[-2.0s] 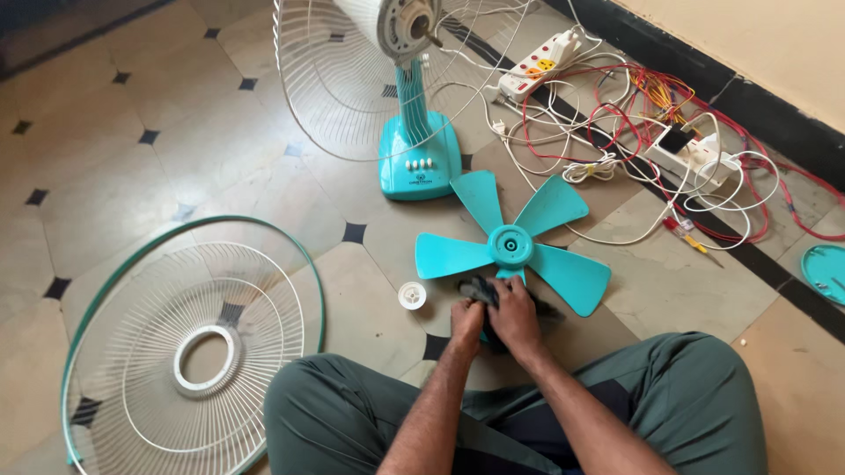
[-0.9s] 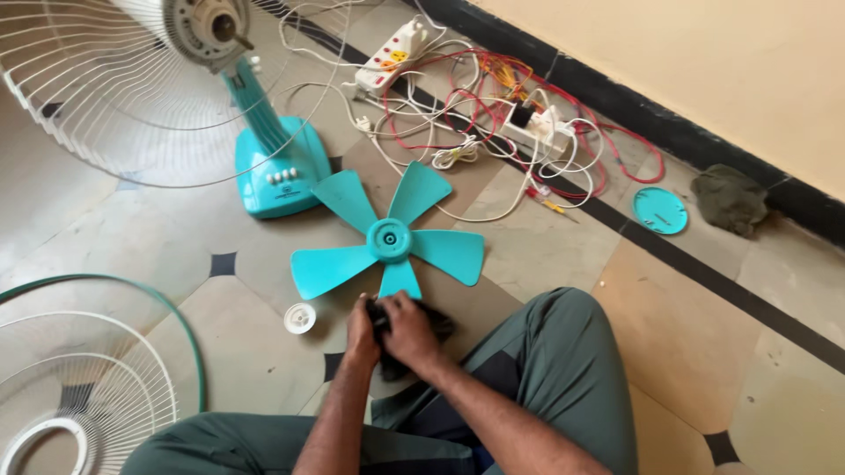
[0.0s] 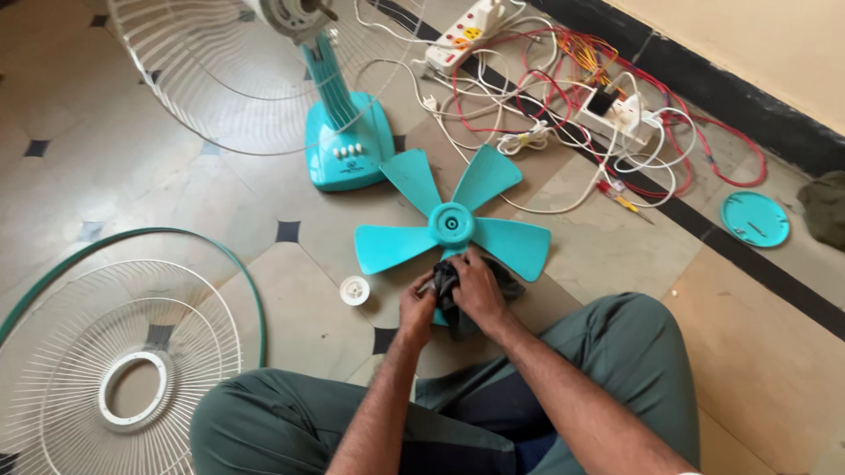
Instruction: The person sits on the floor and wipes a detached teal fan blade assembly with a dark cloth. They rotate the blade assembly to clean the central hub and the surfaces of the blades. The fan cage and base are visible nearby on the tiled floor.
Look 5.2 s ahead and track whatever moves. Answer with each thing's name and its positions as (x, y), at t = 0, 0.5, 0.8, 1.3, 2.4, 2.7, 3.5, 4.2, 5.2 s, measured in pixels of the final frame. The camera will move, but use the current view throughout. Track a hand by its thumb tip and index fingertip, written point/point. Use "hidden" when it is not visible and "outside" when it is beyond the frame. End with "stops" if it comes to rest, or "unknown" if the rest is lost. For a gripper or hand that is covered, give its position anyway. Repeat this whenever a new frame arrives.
teal fan blade assembly: (452, 224) (451, 227) (449, 227) (447, 226) (446, 210) (426, 211) (426, 236) (422, 242) (410, 246)
dark wiping cloth: (469, 290) (466, 309) (469, 313) (470, 294) (468, 274) (463, 275) (446, 291) (449, 315) (442, 299)
left hand: (436, 285)/(436, 269) (431, 287)/(435, 273) (433, 284)/(441, 275) (437, 287)/(439, 273) (448, 289)/(443, 266) (434, 270)/(435, 252) (429, 252)/(439, 253) (424, 249)/(428, 249) (416, 253)/(427, 251)
right hand: (457, 284)/(448, 259) (448, 306)/(441, 283) (453, 312)/(442, 289) (467, 296)/(452, 268) (480, 272)/(490, 264) (472, 263)/(471, 263) (449, 258)/(448, 257) (459, 293)/(472, 302) (444, 274)/(464, 279)

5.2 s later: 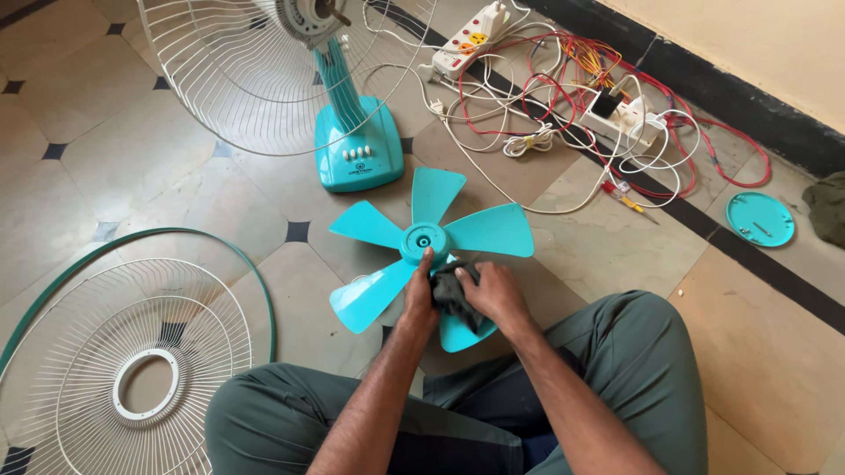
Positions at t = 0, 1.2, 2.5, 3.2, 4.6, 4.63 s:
teal fan blade assembly: (424, 243) (420, 235) (430, 231) (432, 234) (461, 250) (460, 249)
dark wiping cloth: (456, 296) (475, 292) (493, 266) (470, 298) (498, 289) (497, 288)
left hand: (430, 250)/(441, 248) (419, 241)/(445, 239) (429, 238)/(449, 237) (428, 243)/(442, 243) (453, 257)/(426, 263) (451, 257)/(420, 259)
right hand: (458, 271)/(477, 276) (477, 309)/(479, 276) (478, 283)/(505, 257) (469, 300)/(488, 312) (488, 264)/(496, 254) (488, 263)/(497, 254)

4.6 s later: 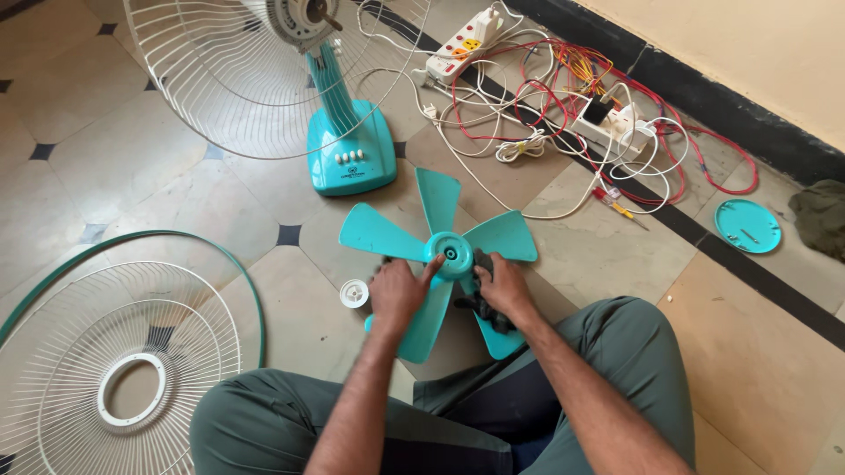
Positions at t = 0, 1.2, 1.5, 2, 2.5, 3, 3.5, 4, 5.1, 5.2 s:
teal fan blade assembly: (449, 255) (441, 246) (445, 239) (453, 239) (440, 216) (417, 200) (419, 207) (424, 204) (436, 224) (431, 226)
dark wiping cloth: (486, 293) (453, 298) (457, 288) (463, 288) (457, 270) (441, 263) (439, 264) (438, 277) (458, 308) (457, 310)
left hand: (440, 262)/(409, 264) (441, 271)/(461, 274) (439, 267)/(461, 268) (449, 268)/(470, 268) (438, 243)/(475, 246) (419, 233)/(459, 234) (420, 238)/(466, 236) (423, 242)/(454, 240) (444, 256)/(458, 263) (439, 256)/(455, 260)
right hand: (476, 269)/(486, 260) (465, 318)/(451, 294) (463, 303)/(453, 280) (460, 280)/(459, 266) (453, 276)/(450, 259) (437, 272)/(435, 248) (437, 277)/(431, 250) (430, 272)/(445, 232) (461, 250)/(470, 246) (455, 249)/(463, 246)

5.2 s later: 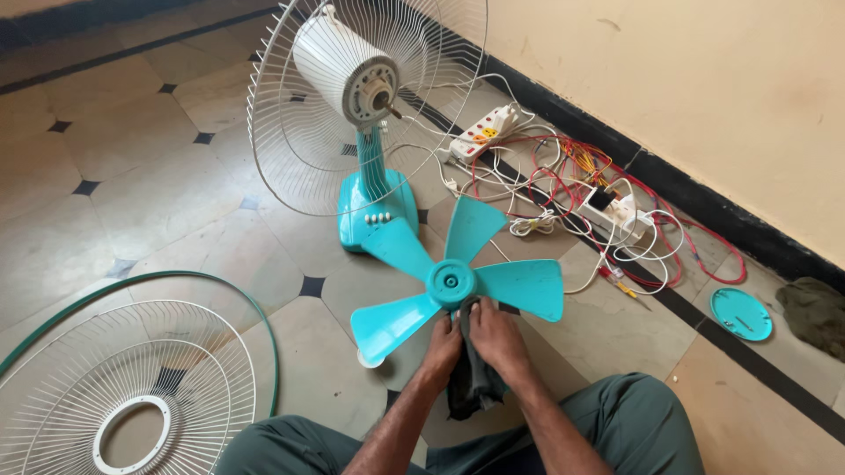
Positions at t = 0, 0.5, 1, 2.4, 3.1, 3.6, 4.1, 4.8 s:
teal fan blade assembly: (452, 282) (431, 280) (433, 279) (432, 267) (424, 261) (430, 266) (446, 273) (446, 279)
dark wiping cloth: (473, 367) (462, 372) (466, 385) (485, 327) (452, 382) (454, 382) (462, 356) (474, 361)
left hand: (459, 312)/(471, 317) (443, 304)/(445, 302) (446, 304)/(445, 325) (445, 294)/(459, 303) (427, 291)/(449, 278) (436, 297)/(458, 282) (446, 304)/(473, 294) (452, 309)/(457, 307)
right hand: (475, 306)/(481, 304) (470, 320)/(477, 326) (481, 334)/(488, 344) (488, 335)/(493, 318) (448, 355)/(453, 346) (453, 359)/(455, 348) (460, 317)/(464, 309) (475, 315)/(485, 298)

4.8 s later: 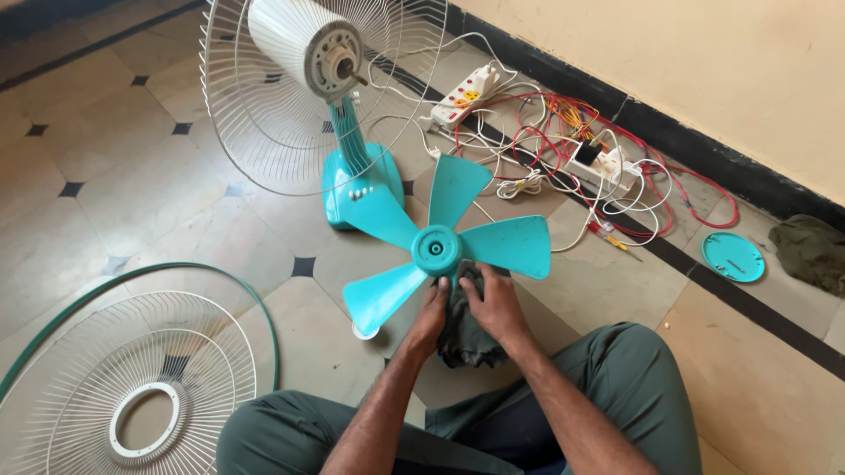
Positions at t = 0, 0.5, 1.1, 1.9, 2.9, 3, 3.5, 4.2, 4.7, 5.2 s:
teal fan blade assembly: (436, 249) (425, 252) (411, 246) (454, 240) (488, 235) (481, 239) (472, 247) (483, 238) (440, 258) (422, 253)
dark wiping cloth: (467, 326) (465, 344) (485, 313) (485, 307) (478, 298) (478, 304) (473, 315) (484, 307) (446, 350) (465, 324)
left hand: (443, 279)/(450, 276) (441, 269)/(446, 272) (434, 268)/(437, 262) (471, 288)/(472, 273) (469, 292)/(447, 290) (472, 296)/(458, 305) (461, 292)/(453, 304) (474, 312)/(454, 289) (453, 283)/(457, 280) (435, 274)/(433, 264)
right hand: (465, 281)/(474, 264) (464, 300)/(472, 303) (474, 287)/(479, 272) (489, 262)/(489, 267) (493, 259)/(485, 248) (489, 263)/(480, 255) (480, 269)/(472, 263) (492, 260)/(482, 259) (457, 292)/(472, 281) (495, 285)/(509, 277)

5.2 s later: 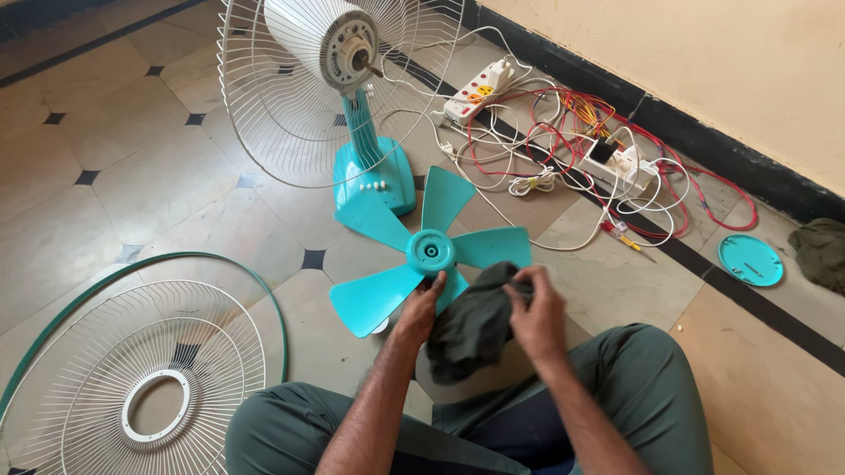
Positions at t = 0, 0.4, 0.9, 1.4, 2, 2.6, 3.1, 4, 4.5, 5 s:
teal fan blade assembly: (430, 252) (454, 266) (464, 260) (452, 262) (458, 251) (457, 252) (440, 253) (420, 239) (439, 244) (440, 245)
dark wiping cloth: (473, 325) (498, 290) (483, 312) (469, 330) (485, 326) (477, 334) (469, 339) (491, 364) (481, 325) (471, 331)
left hand: (442, 273)/(441, 263) (455, 293)/(454, 284) (462, 284)/(436, 272) (461, 278)/(426, 271) (462, 293)/(445, 289) (465, 281)/(472, 272) (453, 271)/(457, 268) (433, 258)/(443, 256) (436, 261)/(467, 264) (432, 265)/(455, 258)
right hand: (504, 286)/(519, 278) (508, 255)/(518, 238) (490, 281)/(497, 271) (487, 309)/(493, 308) (488, 299)/(500, 286) (487, 298)/(483, 284) (477, 304)/(491, 314) (513, 335)/(524, 332) (456, 297)/(455, 285) (450, 288)/(456, 278)

